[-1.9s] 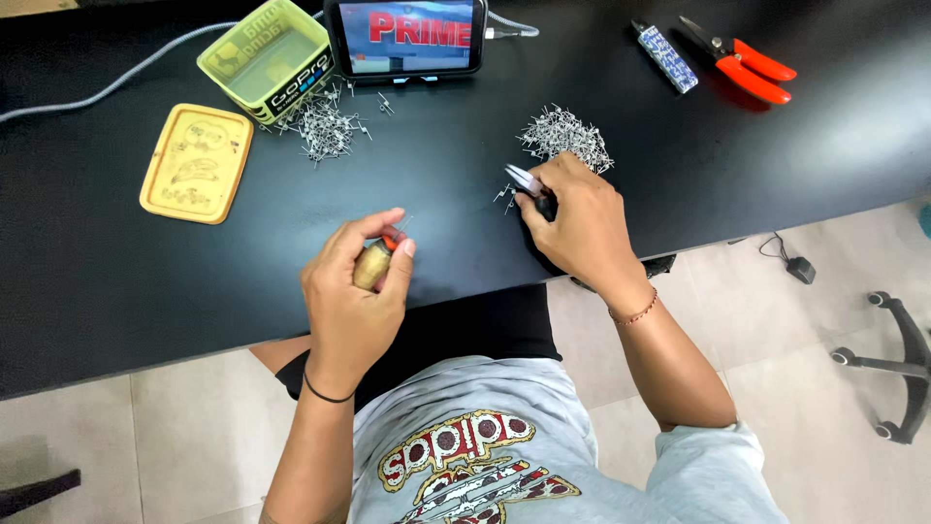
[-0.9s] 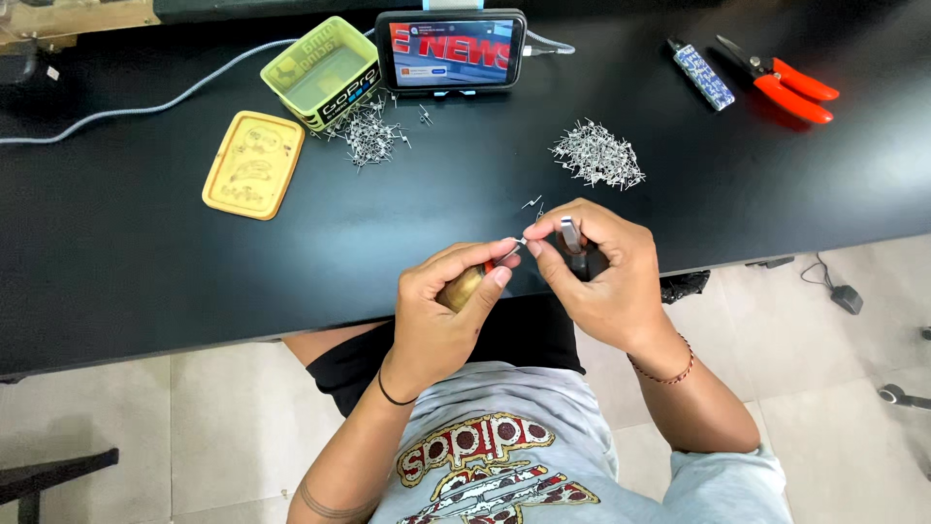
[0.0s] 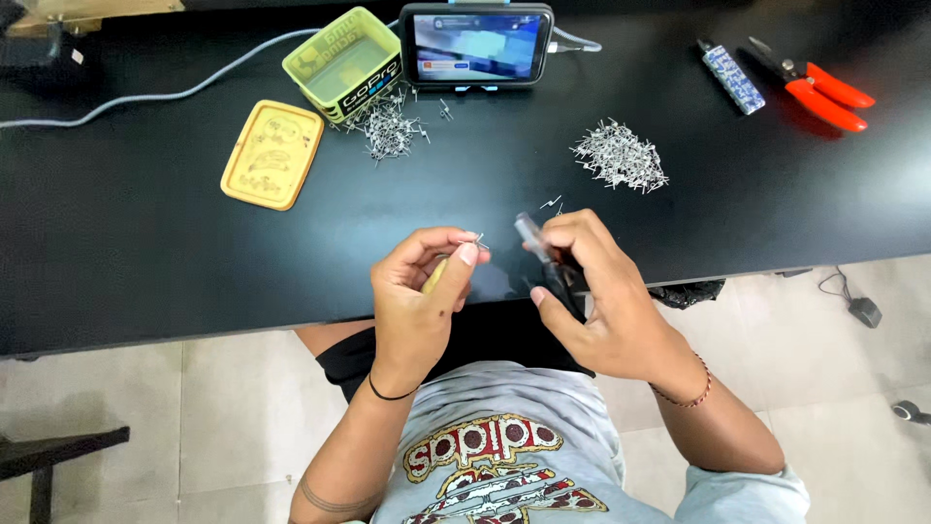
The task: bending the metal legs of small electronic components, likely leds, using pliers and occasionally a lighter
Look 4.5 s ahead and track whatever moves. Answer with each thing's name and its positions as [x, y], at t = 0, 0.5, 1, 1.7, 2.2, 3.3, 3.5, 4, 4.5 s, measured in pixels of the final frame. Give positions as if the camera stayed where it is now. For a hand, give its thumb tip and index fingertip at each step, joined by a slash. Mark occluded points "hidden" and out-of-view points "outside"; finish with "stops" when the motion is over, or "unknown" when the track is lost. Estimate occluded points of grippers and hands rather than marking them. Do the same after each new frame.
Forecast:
black-handled pliers: [551, 268] [538, 276] [535, 277] [536, 272] stops
small component with metal legs: [479, 240] [471, 242] [475, 243] [466, 242] [463, 230] [472, 232] [472, 224] [467, 225] [472, 236]
left hand: [473, 248]/[474, 243] [463, 251]/[466, 243] [464, 248]/[478, 255] [454, 243]/[453, 227] [468, 257]/[466, 228] [474, 252]/[471, 230] [466, 239]/[466, 217] [461, 235]/[457, 221] [469, 252]/[466, 229]
right hand: [538, 281]/[534, 249] [509, 278]/[502, 249] [510, 276]/[502, 248] [515, 276]/[507, 243] [504, 272]/[501, 241] [510, 272]/[505, 239] [510, 269]/[503, 242] [514, 275]/[503, 249] [517, 273]/[508, 250]

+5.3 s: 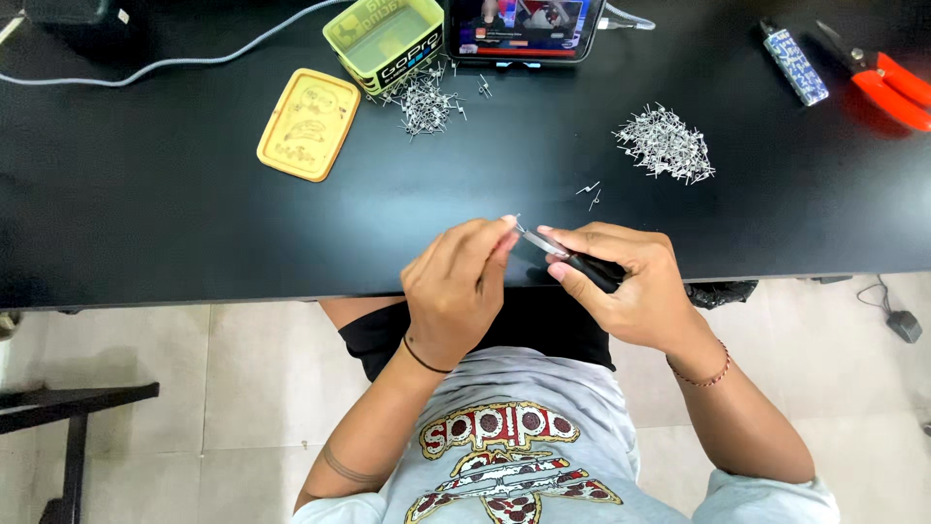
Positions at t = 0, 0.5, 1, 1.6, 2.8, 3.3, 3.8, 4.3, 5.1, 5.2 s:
black-handled pliers: [572, 258] [575, 259] [586, 259] [638, 209] [623, 244] [577, 106] [584, 123] [544, 243] [548, 250] [552, 254]
wooden-handled awl with orange collar: [470, 259] [473, 263] [471, 252] [421, 202] [508, 274] [455, 245] [448, 246] [437, 249] [448, 249] [443, 254]
small component with metal legs: [595, 199] [595, 199] [595, 199] [595, 199] [559, 244] [495, 209] [489, 209] [479, 213] [495, 212] [495, 224]
left hand: [511, 235]/[514, 220] [515, 244]/[514, 219] [509, 227]/[511, 217] [441, 179]/[389, 106] [553, 264]/[556, 235] [490, 222]/[490, 216] [480, 219]/[485, 209] [471, 222]/[474, 213] [483, 220]/[479, 227] [486, 226]/[488, 227]
right hand: [553, 262]/[541, 237] [555, 265]/[543, 241] [564, 265]/[554, 236] [623, 211]/[622, 212] [558, 251]/[569, 242] [607, 131]/[576, 61] [577, 150]/[574, 98] [523, 247]/[512, 216] [529, 258]/[519, 228] [534, 261]/[526, 230]

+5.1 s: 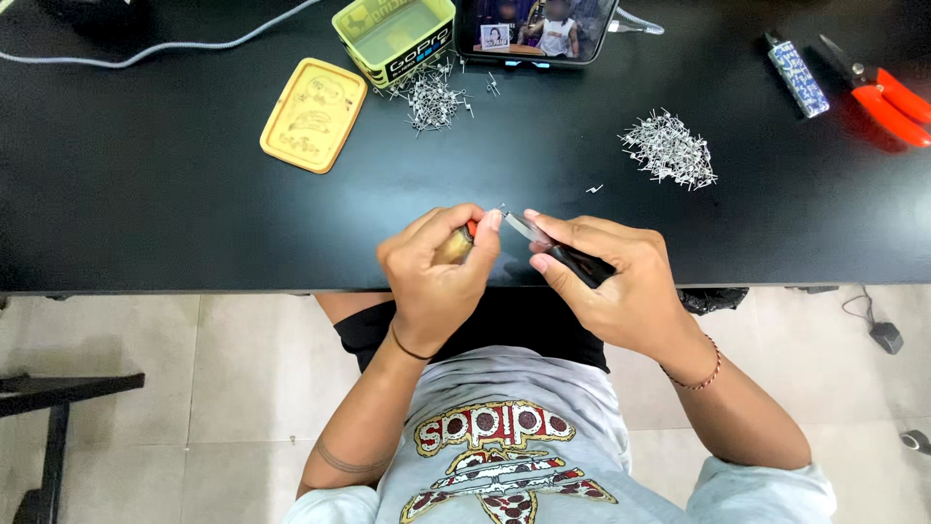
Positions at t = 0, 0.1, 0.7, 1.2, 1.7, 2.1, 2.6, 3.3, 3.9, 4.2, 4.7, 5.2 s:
black-handled pliers: [557, 249] [561, 253] [567, 254] [564, 255] [563, 251] [566, 251] [574, 255] [575, 253] [572, 256] [578, 252] [570, 249] [570, 243]
wooden-handled awl with orange collar: [455, 245] [451, 250] [457, 253] [461, 254] [475, 231] [477, 229] hidden hidden [470, 258] [466, 249] [456, 235] [444, 220]
small component with metal legs: [503, 210] [503, 221] [499, 214] [507, 219] [503, 204] [507, 205] [519, 218] [523, 220] [517, 225] [515, 223] [502, 214] [501, 210]
left hand: [492, 216]/[488, 223] [494, 223]/[496, 225] [504, 239]/[502, 208] [510, 240]/[507, 215] [499, 215]/[494, 198] [500, 215]/[501, 197] [512, 227]/[518, 212] [515, 230]/[516, 213] [513, 231]/[513, 216] [510, 227]/[511, 218] [497, 219]/[497, 210] [495, 214]/[497, 206]
right hand: [537, 256]/[529, 226] [542, 260]/[536, 228] [540, 260]/[538, 230] [541, 258]/[538, 226] [545, 259]/[540, 227] [550, 261]/[544, 231] [558, 261]/[550, 233] [557, 259]/[547, 231] [552, 263]/[543, 237] [561, 268]/[554, 231] [560, 246]/[558, 224] [568, 241]/[560, 220]

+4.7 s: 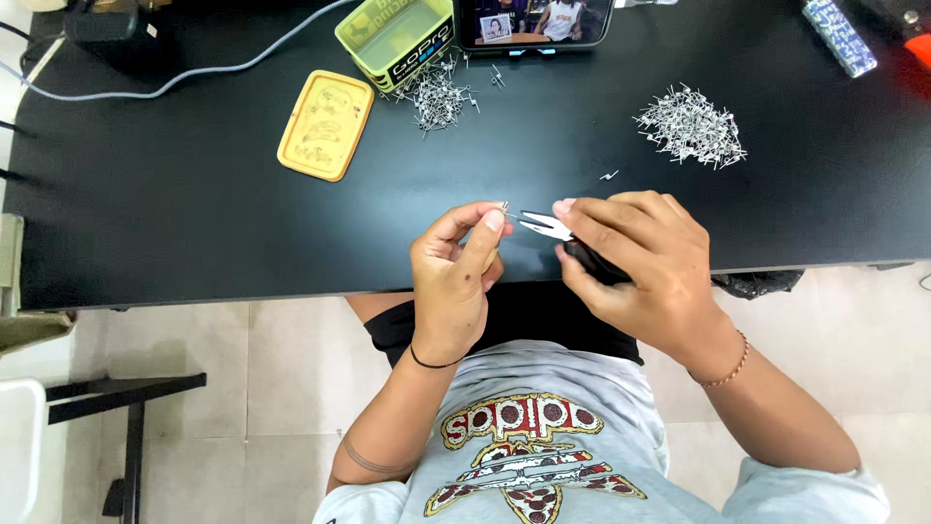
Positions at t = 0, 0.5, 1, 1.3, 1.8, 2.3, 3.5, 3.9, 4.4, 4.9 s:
black-handled pliers: [573, 242] [573, 236] [676, 185] [631, 181] [649, 219] [592, 242] [594, 254] [588, 253] [581, 250] [582, 248]
wooden-handled awl with orange collar: [460, 234] [447, 219] [435, 204] [469, 230] [516, 262] [479, 244] [475, 248] [463, 253] [475, 253] [478, 236]
small component with metal legs: [608, 176] [608, 176] [608, 176] [599, 193] [581, 227] [530, 216] [527, 221] [514, 210] [522, 211] [517, 198]
left hand: [499, 215]/[500, 206] [497, 210]/[500, 201] [457, 178]/[419, 123] [503, 209]/[494, 174] [571, 257]/[575, 230] [519, 221]/[524, 211] [517, 221]/[520, 217] [507, 225]/[517, 202] [522, 228]/[520, 206] [511, 209]/[507, 195]
right hand: [563, 238]/[558, 217] [572, 233]/[560, 213] [658, 189]/[659, 188] [620, 185]/[620, 177] [578, 236]/[590, 226] [579, 261]/[570, 218] [572, 258]/[564, 224] [560, 254]/[556, 225] [558, 250]/[552, 221] [565, 253]/[556, 224]

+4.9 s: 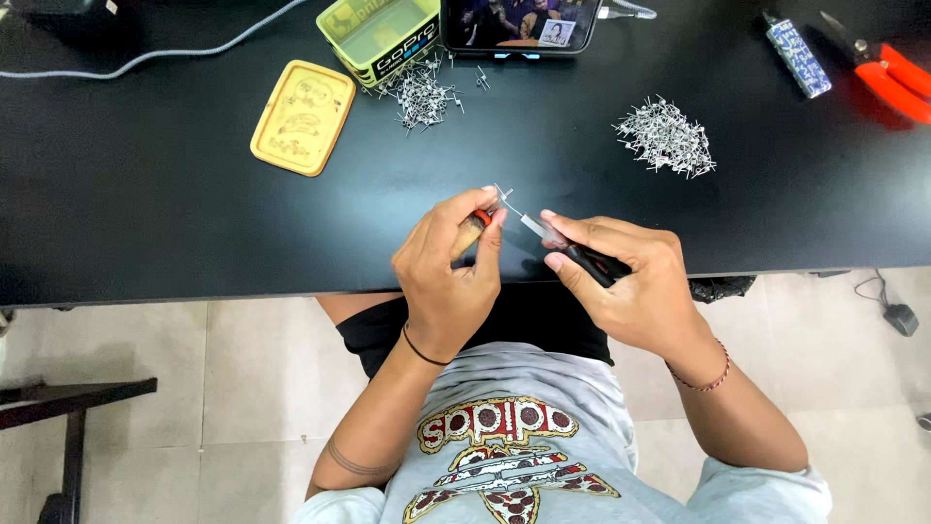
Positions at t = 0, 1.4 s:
small component with metal legs: [506, 198] [525, 214]
left hand: [501, 208]/[498, 194] [516, 227]/[522, 211]

